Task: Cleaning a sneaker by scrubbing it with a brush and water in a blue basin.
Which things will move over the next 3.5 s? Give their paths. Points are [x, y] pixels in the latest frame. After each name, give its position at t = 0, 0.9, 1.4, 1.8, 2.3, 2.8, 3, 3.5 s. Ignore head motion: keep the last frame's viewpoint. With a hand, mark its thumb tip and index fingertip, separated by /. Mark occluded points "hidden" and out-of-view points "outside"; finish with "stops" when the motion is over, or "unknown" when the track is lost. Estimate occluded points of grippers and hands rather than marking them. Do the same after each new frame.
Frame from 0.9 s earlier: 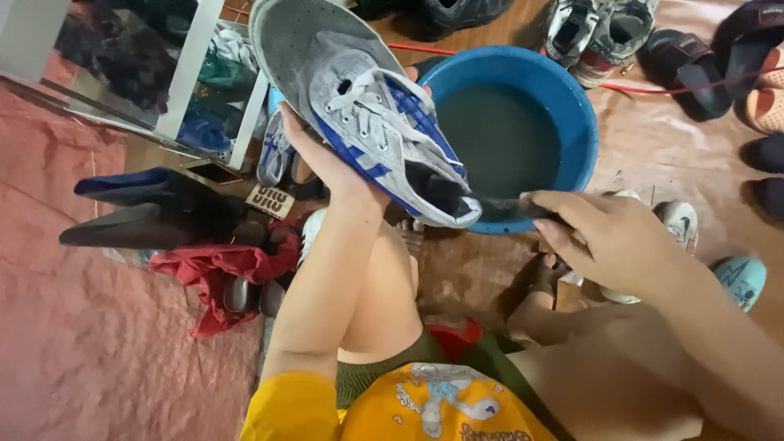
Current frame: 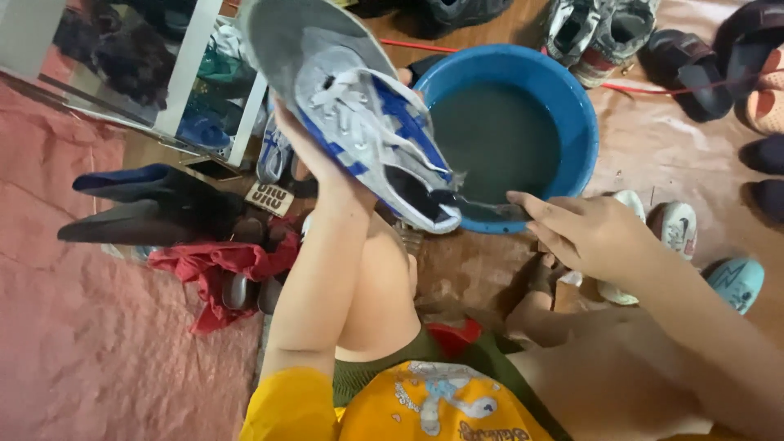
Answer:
grey sneaker with blue stripes: [353, 113] [460, 133] [459, 137] [454, 136] [374, 127] [383, 131] [388, 132] [395, 134]
dark scrubbing brush: [490, 212] [543, 93] [549, 76] [524, 89] hidden hidden hidden [654, 194]
left hand: [296, 85]/[353, 66] [411, 88]/[443, 83] [423, 86]/[433, 84] [417, 86]/[422, 87] [305, 96]/[345, 91] [311, 93]/[363, 95] [316, 93]/[365, 89] [325, 95]/[378, 86]
right hand: [537, 225]/[517, 198] [546, 124]/[532, 89] [530, 95]/[532, 89] [487, 136]/[517, 117] [547, 190]/[542, 179] [537, 167]/[538, 173] [605, 130]/[599, 131] [656, 201]/[656, 233]

